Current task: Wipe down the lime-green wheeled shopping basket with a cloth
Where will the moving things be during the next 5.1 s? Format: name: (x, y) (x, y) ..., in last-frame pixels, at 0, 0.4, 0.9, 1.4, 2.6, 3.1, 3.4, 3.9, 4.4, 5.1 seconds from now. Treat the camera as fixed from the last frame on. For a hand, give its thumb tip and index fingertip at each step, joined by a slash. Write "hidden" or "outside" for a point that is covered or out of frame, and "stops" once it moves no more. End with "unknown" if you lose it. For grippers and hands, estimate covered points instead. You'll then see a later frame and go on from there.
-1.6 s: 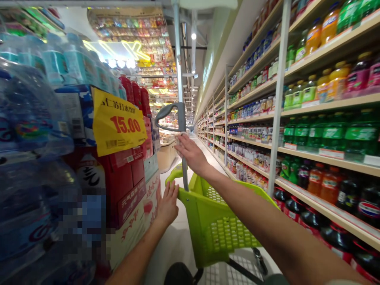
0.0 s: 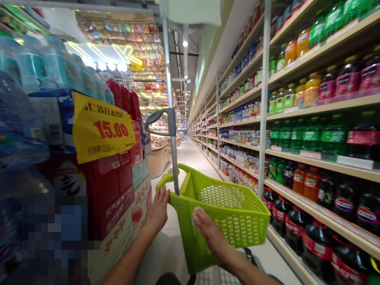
small white cloth: (197, 215) (235, 207) (244, 210) hidden (242, 208) (253, 209) (258, 212) (169, 142) (174, 195) (206, 234)
left hand: (158, 209)/(168, 190) (159, 211)/(169, 191) (161, 212)/(170, 190) (161, 213)/(170, 192) (163, 206)/(170, 190) (169, 208)/(175, 192) (167, 211)/(175, 193) (161, 214)/(172, 194) (161, 217)/(170, 195) (190, 224)/(197, 208)
right hand: (199, 229)/(193, 220) (238, 219)/(230, 213) (248, 213)/(241, 208) unknown

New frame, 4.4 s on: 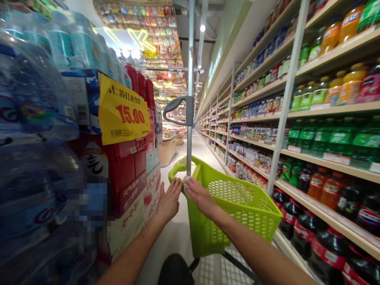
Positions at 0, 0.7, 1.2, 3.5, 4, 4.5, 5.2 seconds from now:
small white cloth: (186, 183) (215, 223) (237, 222) (280, 217) (243, 202) (223, 189) (199, 186)
left hand: (173, 201)/(183, 183) (200, 212)/(208, 198) (217, 217)/(224, 203) (290, 259)/(295, 238) unknown
right hand: (189, 194)/(183, 188) (214, 226)/(208, 219) (237, 228)/(230, 219) (285, 224)/(275, 212) (249, 217)/(241, 205) (224, 201)/(217, 191) (201, 195)/(193, 186)

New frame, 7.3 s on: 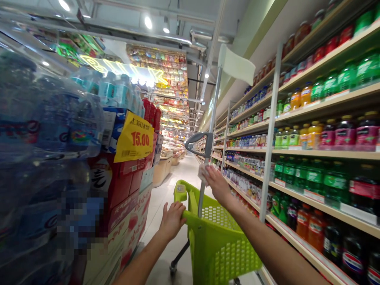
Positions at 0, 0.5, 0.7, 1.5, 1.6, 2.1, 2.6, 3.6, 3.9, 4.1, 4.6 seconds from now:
lime-green wheeled shopping basket: (223, 240) (220, 238) (219, 238) (220, 243) (220, 242) (217, 238) (213, 237) (196, 232) (198, 231) (199, 231) (200, 233)
small white cloth: (203, 173) (204, 170) (199, 194) (203, 175) (201, 181) (201, 185) (198, 186) (218, 216) (212, 212) (228, 211) (234, 210)
left hand: (183, 218)/(187, 211) (184, 219)/(188, 212) (184, 220)/(187, 211) (184, 220)/(187, 212) (184, 220)/(186, 212) (183, 223)/(185, 216) (187, 221)/(187, 215) (193, 226)/(200, 208) (190, 226)/(201, 206) (194, 228)/(207, 209) (193, 229)/(205, 210)
right hand: (209, 185)/(201, 179) (209, 182)/(202, 175) (206, 200)/(198, 193) (204, 189)/(200, 180) (204, 193)/(198, 184) (205, 193)/(199, 185) (200, 185)/(194, 178) (223, 224)/(214, 215) (218, 221)/(210, 209) (229, 218)/(222, 210) (230, 219)/(224, 210)

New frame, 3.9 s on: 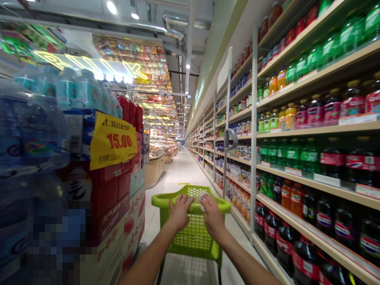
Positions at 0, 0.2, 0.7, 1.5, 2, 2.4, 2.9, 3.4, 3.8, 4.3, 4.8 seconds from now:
lime-green wheeled shopping basket: (193, 222) (193, 222) (195, 224) (198, 222) (202, 225) stops
small white cloth: (203, 202) (218, 199) (223, 197) (196, 201) (193, 198) (211, 204) (196, 203) (183, 202) (211, 205) (217, 207) (215, 207)
left hand: (184, 219)/(193, 199) (188, 220)/(198, 200) (186, 221)/(197, 201) (195, 202)/(198, 199) (196, 199)/(198, 197) (210, 206)/(212, 203) (193, 205)/(197, 202) (183, 203)/(186, 199) (207, 207)/(210, 204) (214, 208)/(217, 206) (214, 210)/(217, 206)
right hand: (210, 210)/(201, 200) (220, 205)/(213, 199) (221, 205)/(215, 198) (216, 216)/(214, 195) (221, 205)/(218, 195) (224, 205)/(222, 193) (226, 207)/(222, 195) (232, 208)/(227, 197) (230, 209)/(225, 198) stops

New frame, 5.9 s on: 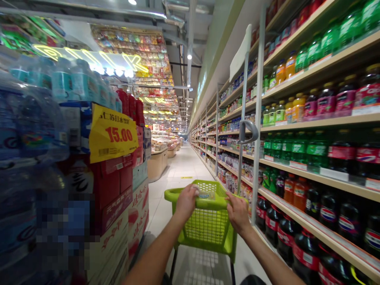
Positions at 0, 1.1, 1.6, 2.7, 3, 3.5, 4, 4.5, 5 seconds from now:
small white cloth: hidden (182, 191) (189, 191) (191, 190) (205, 192) (197, 193) (221, 195) (230, 193) (223, 196)
right hand: (229, 203)/(224, 193) (230, 203)/(227, 190) (231, 202)/(228, 189) (230, 200)/(226, 190) (205, 197)/(203, 186) (203, 200)/(196, 196) (228, 202)/(218, 197) (224, 203)/(215, 196) (227, 200)/(223, 191)

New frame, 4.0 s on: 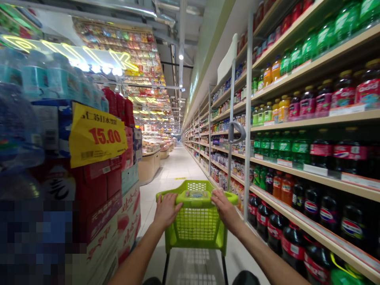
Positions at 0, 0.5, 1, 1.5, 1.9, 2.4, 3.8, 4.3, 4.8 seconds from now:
small white cloth: (214, 196) (223, 193) (216, 196) (221, 194) (208, 195) stops
right hand: (221, 202)/(211, 197) (217, 203)/(208, 196) (219, 200)/(216, 192) (228, 199)/(221, 190) (215, 201)/(207, 192) (215, 201)/(208, 191) (217, 200)/(209, 190) (213, 201)/(205, 191) (215, 202)/(206, 192)

